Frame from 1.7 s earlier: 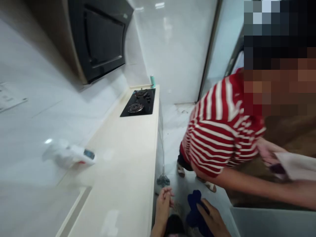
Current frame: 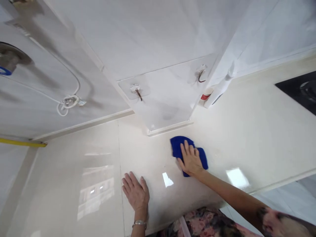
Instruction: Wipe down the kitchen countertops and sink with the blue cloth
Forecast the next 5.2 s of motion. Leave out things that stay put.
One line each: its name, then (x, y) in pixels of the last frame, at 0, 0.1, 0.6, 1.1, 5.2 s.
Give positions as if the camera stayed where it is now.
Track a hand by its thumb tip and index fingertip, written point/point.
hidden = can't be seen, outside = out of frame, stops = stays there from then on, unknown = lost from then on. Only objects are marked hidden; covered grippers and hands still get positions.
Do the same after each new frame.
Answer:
blue cloth: (188, 155) (165, 151) (134, 127) (126, 145) (205, 153)
right hand: (180, 157)/(182, 144) (159, 157)/(158, 143) (127, 133)/(129, 122) (121, 151)/(121, 137) (193, 158)/(198, 144)

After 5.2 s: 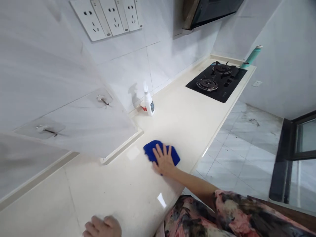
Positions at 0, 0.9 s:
blue cloth: (161, 154) (201, 139)
right hand: (153, 164)/(154, 150) (195, 142)/(194, 133)

